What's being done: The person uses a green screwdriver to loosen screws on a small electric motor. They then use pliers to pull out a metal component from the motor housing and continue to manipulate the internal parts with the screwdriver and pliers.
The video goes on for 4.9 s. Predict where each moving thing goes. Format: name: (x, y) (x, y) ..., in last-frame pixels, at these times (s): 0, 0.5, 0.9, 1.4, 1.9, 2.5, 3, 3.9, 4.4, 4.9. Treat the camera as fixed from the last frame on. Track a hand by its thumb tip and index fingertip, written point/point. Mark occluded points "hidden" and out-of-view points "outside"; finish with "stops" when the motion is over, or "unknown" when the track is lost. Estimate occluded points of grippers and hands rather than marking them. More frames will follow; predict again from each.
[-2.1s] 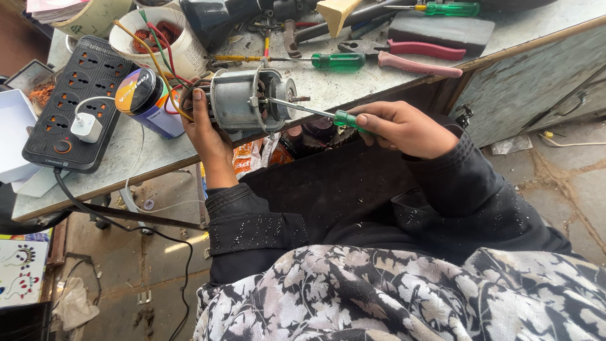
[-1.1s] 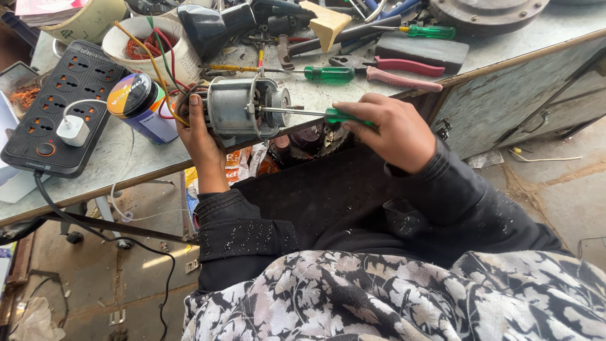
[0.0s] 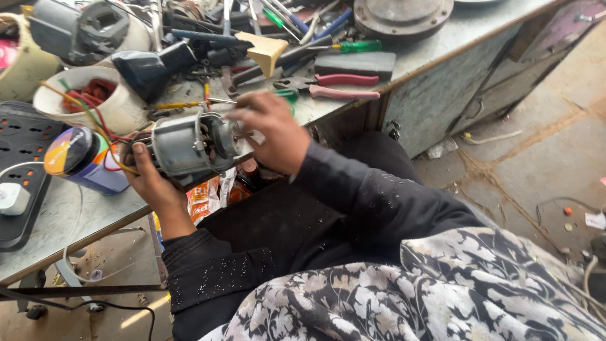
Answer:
green-handled screwdriver: (237, 102) (250, 104) stops
left hand: (133, 145)/(134, 138) (137, 144)/(136, 136) (136, 146)/(136, 135) (139, 150)/(137, 138) (140, 149)/(139, 139) (143, 149)/(138, 139) (141, 149)/(137, 136) (146, 149)/(140, 138) (144, 148)/(132, 137) (150, 146)/(134, 137)
right hand: (244, 137)/(227, 118) (219, 155)/(209, 133) (217, 152)/(208, 132) (216, 151)/(209, 136) (214, 152)/(209, 137) (223, 148)/(215, 137) (222, 151)/(216, 140) (230, 135)/(222, 126) (229, 152)/(220, 140) (228, 141)/(221, 130)

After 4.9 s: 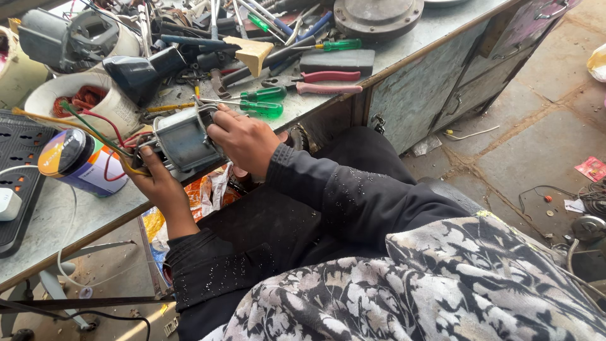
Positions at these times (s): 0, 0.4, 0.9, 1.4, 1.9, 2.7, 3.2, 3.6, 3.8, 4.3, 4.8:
right hand: (221, 140)/(214, 130) (221, 140)/(214, 132) (223, 142)/(211, 134) (225, 144)/(207, 123) (220, 144)/(215, 103) (227, 150)/(220, 137) (221, 143)/(216, 135) (225, 142)/(217, 132) (221, 145)/(218, 136) (231, 149)/(218, 137) (230, 148)/(215, 131)

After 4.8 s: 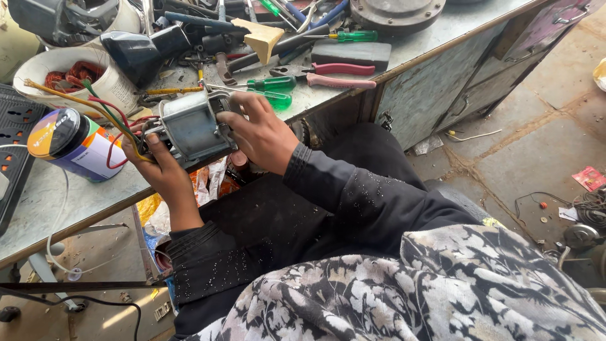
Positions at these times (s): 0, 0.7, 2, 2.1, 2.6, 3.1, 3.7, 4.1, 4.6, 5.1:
small silver electric motor with wires: (194, 127) (195, 126) (194, 120) (197, 120) (198, 119) (197, 120) (194, 121) (192, 119) (201, 113) (196, 120)
pink-handled pliers: (326, 75) (326, 75) (329, 72) (331, 69) (277, 163) (271, 158) (254, 159) (254, 157) (254, 153) (250, 159)
left hand: (150, 138)/(134, 127) (152, 140)/(141, 129) (170, 127)/(142, 122) (171, 127)/(141, 122) (172, 125)/(142, 121) (173, 128)/(145, 123) (170, 129)/(140, 125) (170, 128)/(140, 123) (217, 95)/(167, 72) (173, 76)/(168, 97)
right hand: (238, 136)/(223, 117) (235, 130)/(225, 125) (356, 87)/(351, 70) (352, 93)/(345, 76) (290, 188)/(282, 179) (280, 177)/(273, 174) (277, 152)/(250, 172) (259, 197)/(249, 162) (265, 191)/(251, 165) (269, 191)/(257, 156)

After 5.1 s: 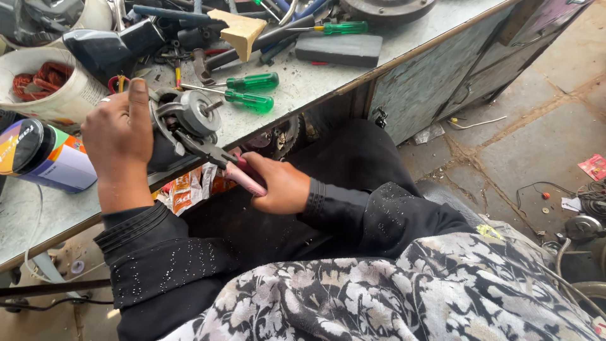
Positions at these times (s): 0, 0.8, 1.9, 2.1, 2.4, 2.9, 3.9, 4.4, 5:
small silver electric motor with wires: (175, 125) (186, 122) (186, 111) (191, 110) (194, 112) (194, 117) (200, 113) (202, 118) (206, 116)
pink-handled pliers: (232, 169) (242, 156) (243, 155) (248, 151) (251, 161) (266, 167) (261, 168) (271, 166) (273, 160)
left hand: (144, 80)/(144, 101) (191, 78)/(167, 87) (166, 65)/(167, 80) (178, 70)/(168, 78) (169, 79)/(177, 75) (178, 98)/(176, 75) (197, 90)/(190, 77) (202, 98)/(199, 81) (194, 95)/(194, 77)
right hand: (256, 198)/(242, 161) (262, 188)/(248, 150) (268, 196)/(257, 153) (271, 194)/(257, 160) (270, 202)/(262, 157) (274, 205)/(271, 162) (285, 204)/(272, 161) (295, 201)/(283, 155) (300, 195)/(287, 148)

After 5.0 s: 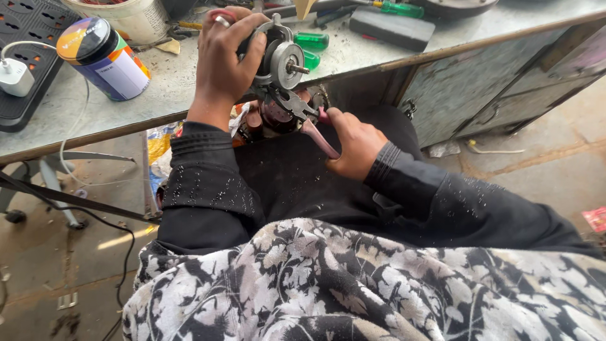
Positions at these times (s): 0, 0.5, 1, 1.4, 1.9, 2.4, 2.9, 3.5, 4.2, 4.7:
small silver electric motor with wires: (270, 59) (240, 46) (225, 35) (225, 35) (225, 35) (225, 35) (225, 35) (224, 51) (215, 58) (224, 55)
pink-handled pliers: (313, 123) (333, 176) (345, 150) (341, 152) (340, 165) (327, 197) (322, 196) (333, 182) stops
long thin metal bolt: hidden (294, 152) (311, 99) (305, 97) (306, 110) hidden hidden hidden hidden hidden
left hand: (260, 38)/(263, 19) (233, 29)/(233, 9) (234, 47)/(215, 23) (284, 120)/(254, 86) (327, 131)/(319, 113) (221, 97)/(230, 101) (115, 21)/(95, 7) (220, 2)/(198, 15) outside/(197, 15) (212, 29)/(205, 32)
right hand: (331, 162)/(330, 114) (344, 194)/(344, 160) (358, 188)/(353, 146) (355, 191)/(349, 149) (354, 205)/(345, 161) (359, 210)/(332, 195) (352, 214)/(326, 196) (350, 205)/(334, 185) (340, 209)/(328, 187) (342, 205)/(329, 187)

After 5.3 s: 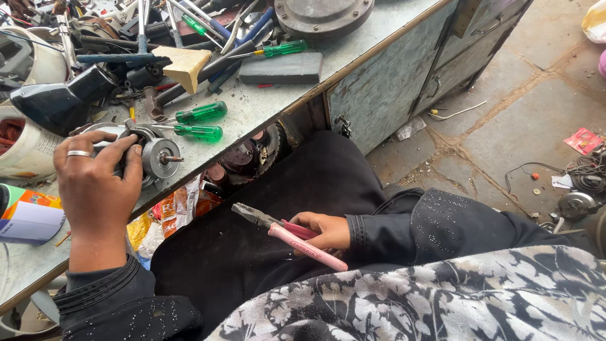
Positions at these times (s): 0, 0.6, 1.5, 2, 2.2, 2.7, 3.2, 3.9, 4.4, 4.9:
small silver electric motor with wires: (131, 154) (128, 153) (131, 153) (131, 155) (134, 155) (135, 150) (123, 157) (114, 161) (113, 165) (102, 172)
left hand: (132, 153)/(131, 146) (131, 150)/(134, 145) (134, 146)/(132, 142) (131, 144)/(134, 124) (138, 139)/(145, 120) (153, 142)/(141, 133) (174, 173)/(120, 171) (142, 179)/(115, 181) (120, 186)/(106, 189) (96, 207)/(83, 203)

